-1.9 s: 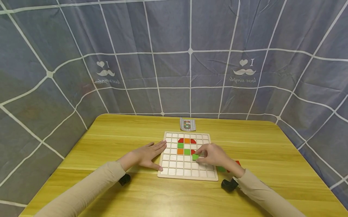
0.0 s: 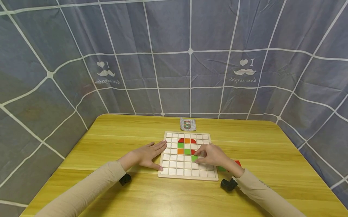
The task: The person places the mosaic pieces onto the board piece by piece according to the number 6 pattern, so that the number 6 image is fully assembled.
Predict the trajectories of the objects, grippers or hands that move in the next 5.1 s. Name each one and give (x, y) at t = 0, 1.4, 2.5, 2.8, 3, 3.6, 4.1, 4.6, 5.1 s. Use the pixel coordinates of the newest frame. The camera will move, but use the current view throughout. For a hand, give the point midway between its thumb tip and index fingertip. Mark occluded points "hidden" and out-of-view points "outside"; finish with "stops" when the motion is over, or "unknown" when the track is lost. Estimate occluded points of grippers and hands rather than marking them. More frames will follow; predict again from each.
red quarter-circle tile: (229, 170) (229, 170) (230, 166) (229, 164) (227, 163) (227, 162) (226, 159) (218, 159) (208, 160)
right hand: (193, 160) (224, 157) (227, 167) (225, 166) (225, 164) (224, 165) (224, 162) (216, 162) (205, 163)

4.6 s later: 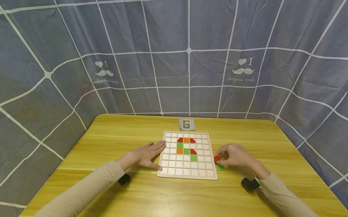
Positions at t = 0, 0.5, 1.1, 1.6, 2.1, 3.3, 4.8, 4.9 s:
red quarter-circle tile: (217, 159) (207, 160) (199, 161) (195, 163) stops
right hand: (214, 161) (204, 162) (196, 163) (192, 164) (192, 166) (197, 161) (218, 160) (218, 160)

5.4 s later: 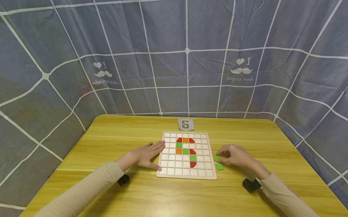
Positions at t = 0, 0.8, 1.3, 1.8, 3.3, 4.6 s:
green square tile: (217, 159) (217, 157) (217, 157) (216, 154) (198, 156) (186, 163)
right hand: (216, 159) (218, 159) (218, 158) (216, 156) (198, 158) (186, 166)

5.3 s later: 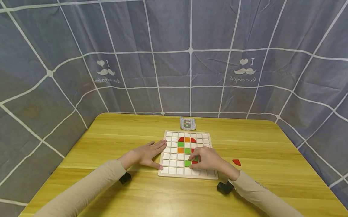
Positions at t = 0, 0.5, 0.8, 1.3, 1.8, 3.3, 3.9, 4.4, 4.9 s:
red quarter-circle tile: (237, 162) (237, 162) (237, 162) hidden hidden (237, 162) (236, 161) (233, 159) (225, 158)
right hand: (188, 166) (188, 166) (190, 164) (200, 160) (215, 156) (237, 163) (236, 163) (233, 162) (226, 160)

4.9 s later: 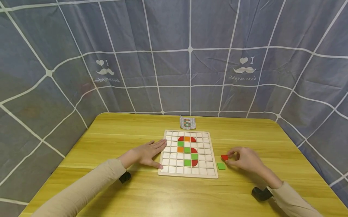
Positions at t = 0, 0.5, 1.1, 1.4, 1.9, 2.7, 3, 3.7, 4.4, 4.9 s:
red quarter-circle tile: (225, 157) (216, 157) (203, 158) (198, 158) (190, 156) (181, 160) stops
right hand: (226, 159) (217, 160) (204, 162) (198, 161) (190, 159) (180, 163) stops

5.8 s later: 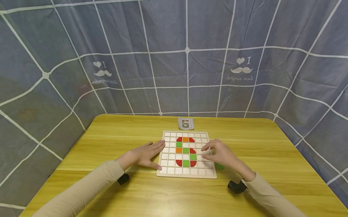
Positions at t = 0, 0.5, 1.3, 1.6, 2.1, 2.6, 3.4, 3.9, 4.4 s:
green square tile: (219, 167) (219, 167) (220, 166) (220, 165) (220, 161) (213, 152) (193, 151) (183, 153) (179, 155)
right hand: (200, 155) (213, 160) (219, 168) (219, 167) (220, 162) (213, 154) (192, 153) (182, 155) (179, 157)

